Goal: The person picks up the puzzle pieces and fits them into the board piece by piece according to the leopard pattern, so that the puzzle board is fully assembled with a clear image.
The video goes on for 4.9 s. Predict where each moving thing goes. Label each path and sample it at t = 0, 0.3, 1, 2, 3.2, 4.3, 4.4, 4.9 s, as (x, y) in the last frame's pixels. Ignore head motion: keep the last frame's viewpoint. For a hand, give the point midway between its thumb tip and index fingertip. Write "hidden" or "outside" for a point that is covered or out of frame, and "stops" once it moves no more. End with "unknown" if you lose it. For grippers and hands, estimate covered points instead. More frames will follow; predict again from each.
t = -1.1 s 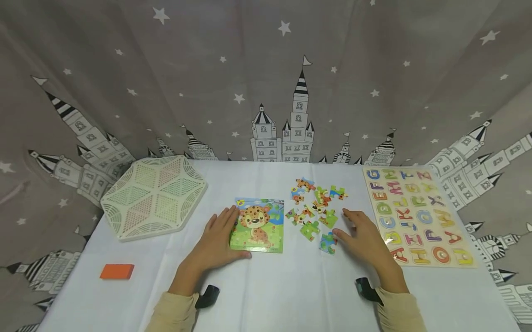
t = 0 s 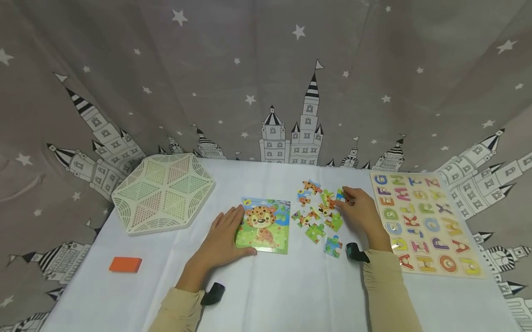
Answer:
blue puzzle piece with sun and leopard ear: (304, 196) (304, 196) (303, 198) hidden (250, 205) stops
orange spotted leopard forehead puzzle piece: (312, 186) (312, 186) (312, 186) (312, 186) (311, 186) (266, 203) (266, 204) (265, 208)
right hand: (330, 195) (312, 188) (291, 199) unknown

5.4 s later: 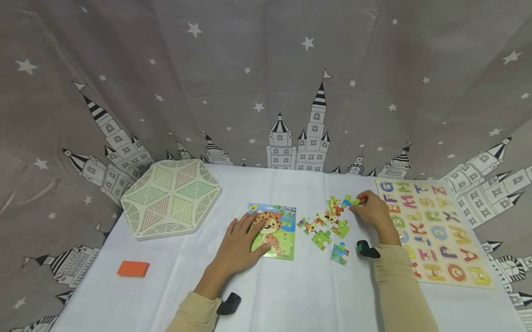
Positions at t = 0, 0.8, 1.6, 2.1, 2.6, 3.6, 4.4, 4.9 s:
blue and lime green puzzle piece: (351, 201) (308, 223) (288, 228) stops
green and orange leopard body puzzle piece: (335, 205) (335, 205) (335, 205) (335, 205) (336, 205) (274, 231) (270, 243) (270, 248)
right hand: (343, 202) (296, 211) (272, 233) (274, 234) (323, 204) (268, 226) (267, 232) (314, 218)

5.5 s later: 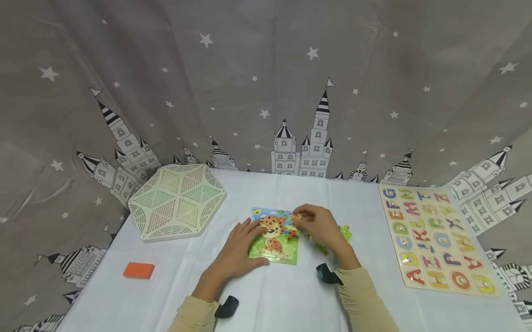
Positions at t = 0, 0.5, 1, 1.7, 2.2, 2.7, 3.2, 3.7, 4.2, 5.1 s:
leopard face puzzle piece: (293, 222) (269, 224) (271, 226) (272, 228) (271, 228) (272, 231) stops
right hand: (285, 218) (259, 225) (258, 228) (258, 228) (260, 229) (262, 233) (265, 232) (275, 234) (276, 234) (333, 232)

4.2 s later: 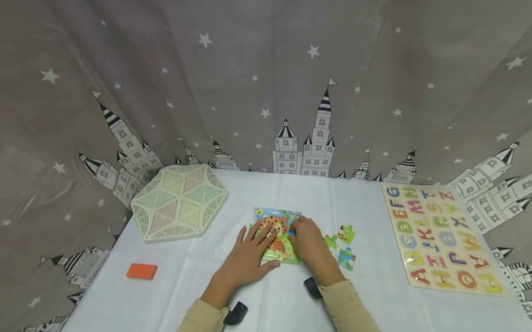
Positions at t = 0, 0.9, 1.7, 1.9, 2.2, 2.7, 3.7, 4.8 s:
green corner puzzle piece with orange tail: (346, 234) (348, 232) (288, 242) (288, 243) (286, 245) (291, 253) stops
green puzzle piece with leopard cheek: (315, 231) (315, 231) hidden hidden hidden hidden (312, 227) (263, 227)
right hand: (279, 234) (336, 232) (279, 242) (278, 243) (278, 243) (289, 236) (304, 228) (253, 227)

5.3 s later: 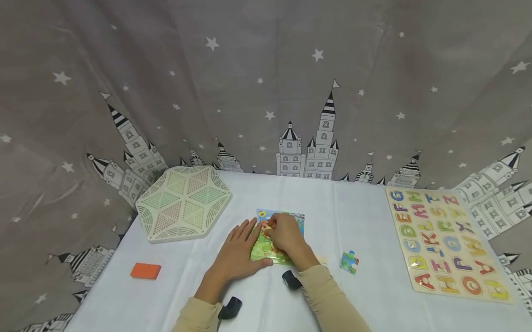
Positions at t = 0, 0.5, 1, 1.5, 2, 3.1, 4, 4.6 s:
green grass corner puzzle piece: (322, 261) (320, 264) (319, 269) (320, 261) (324, 256) (264, 245) (258, 247) (259, 248)
right hand: (257, 228) (303, 256) (304, 271) (315, 255) (311, 254) (264, 247) (258, 247) (285, 234)

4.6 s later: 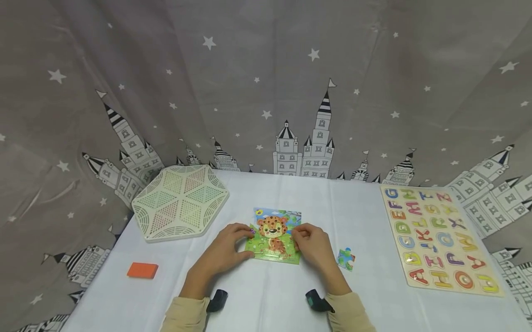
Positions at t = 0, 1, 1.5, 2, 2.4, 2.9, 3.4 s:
blue corner puzzle piece with green leaves: hidden (346, 257) (346, 256) (337, 242) (327, 236) (297, 218) (291, 219)
right hand: (282, 232) (335, 252) (332, 253) (325, 237) (312, 230) (283, 213) (277, 218)

